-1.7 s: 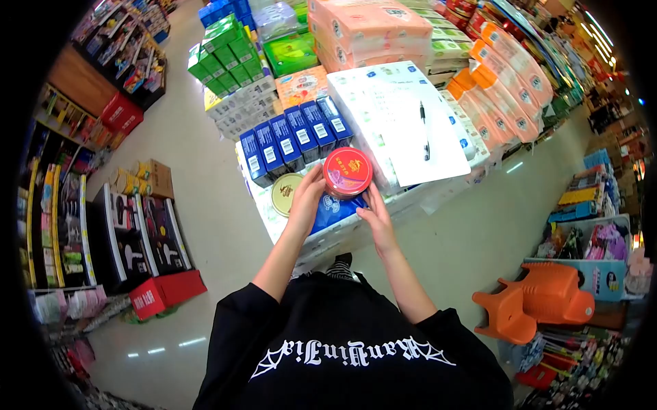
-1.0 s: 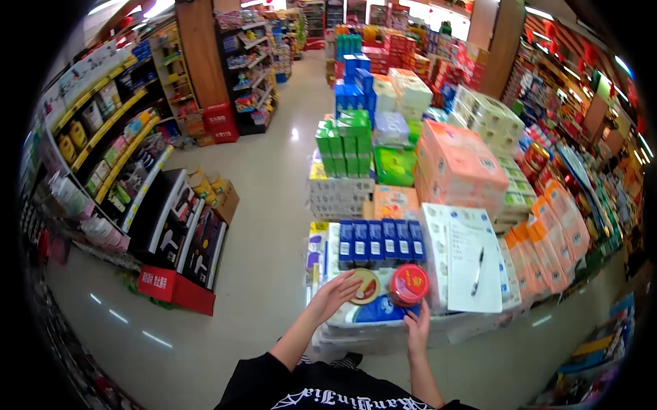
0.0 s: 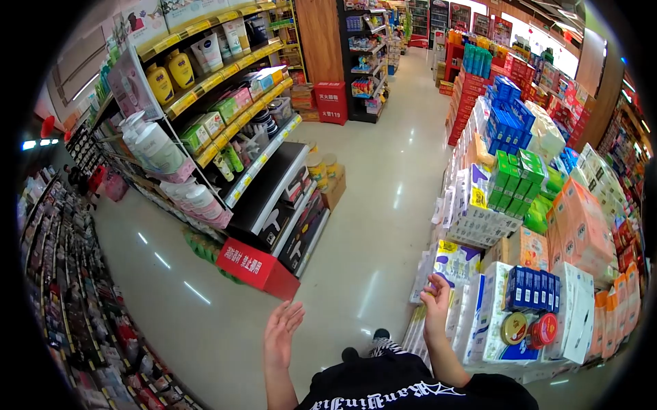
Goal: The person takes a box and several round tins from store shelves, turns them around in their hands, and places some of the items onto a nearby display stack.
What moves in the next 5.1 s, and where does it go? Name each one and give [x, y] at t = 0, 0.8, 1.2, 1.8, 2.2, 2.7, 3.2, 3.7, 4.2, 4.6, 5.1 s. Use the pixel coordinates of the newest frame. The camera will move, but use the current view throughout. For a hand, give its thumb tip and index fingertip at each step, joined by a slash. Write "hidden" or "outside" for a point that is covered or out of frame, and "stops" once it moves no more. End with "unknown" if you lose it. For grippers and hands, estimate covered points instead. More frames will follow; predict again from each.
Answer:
left hand: [282, 323]/[287, 302] [381, 177]/[369, 165] [381, 156]/[372, 148] [346, 116]/[343, 113] [349, 104]/[345, 103] [369, 85]/[363, 83] [356, 74]/[355, 73] [326, 66]/[323, 66] [311, 64]/[308, 64] [306, 58]/[303, 58] [289, 58]/[287, 58]
right hand: [422, 296]/[434, 276] [461, 180]/[463, 174] [450, 170]/[451, 168] [401, 116]/[405, 115] [392, 98]/[393, 98] [403, 81]/[408, 79] [384, 75]/[387, 74] [339, 65]/[338, 66] [319, 61]/[317, 62] [317, 56]/[316, 57] [303, 58]/[302, 59]

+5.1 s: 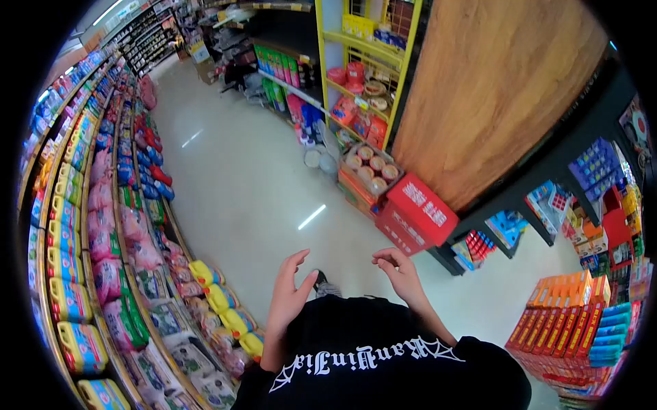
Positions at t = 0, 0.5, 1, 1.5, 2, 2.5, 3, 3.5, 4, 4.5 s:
round red tin: [355, 72] [355, 72] [355, 72] [355, 72] [355, 72] [357, 72] [364, 120] [307, 238] [292, 328] outside
left hand: [315, 274]/[308, 253] [262, 198]/[260, 185] [289, 95]/[286, 90] [320, 71]/[321, 69] [348, 64]/[350, 68] [350, 68]/[353, 69] [354, 115]/[362, 110] [306, 216]/[335, 231] [293, 298]/[326, 335] [377, 384]/outside
right hand: [381, 264]/[376, 259] [327, 193]/[326, 191] [338, 95]/[338, 92] [355, 87]/[359, 84] [359, 77]/[361, 81] [355, 76]/[357, 80] [359, 122]/[371, 131] [283, 226]/[294, 261] [272, 299]/[272, 346] [353, 392]/outside

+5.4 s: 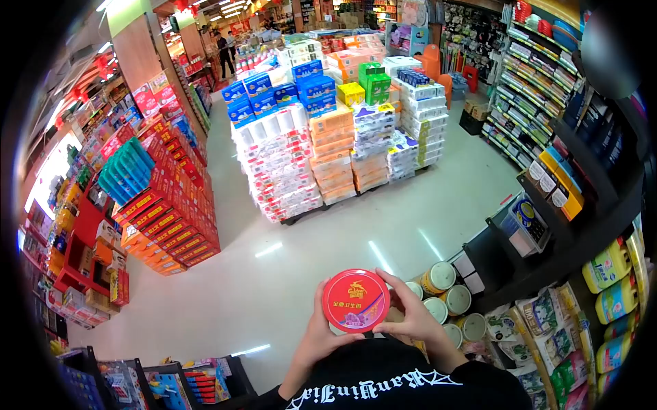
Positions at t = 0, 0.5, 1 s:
round red tin: [355, 301] [364, 215] [338, 150]
left hand: [367, 338]/[328, 279] [366, 247]/[345, 200] [334, 168]/[326, 141]
right hand: [373, 332]/[379, 271] [364, 237]/[383, 196] [333, 163]/[358, 142]

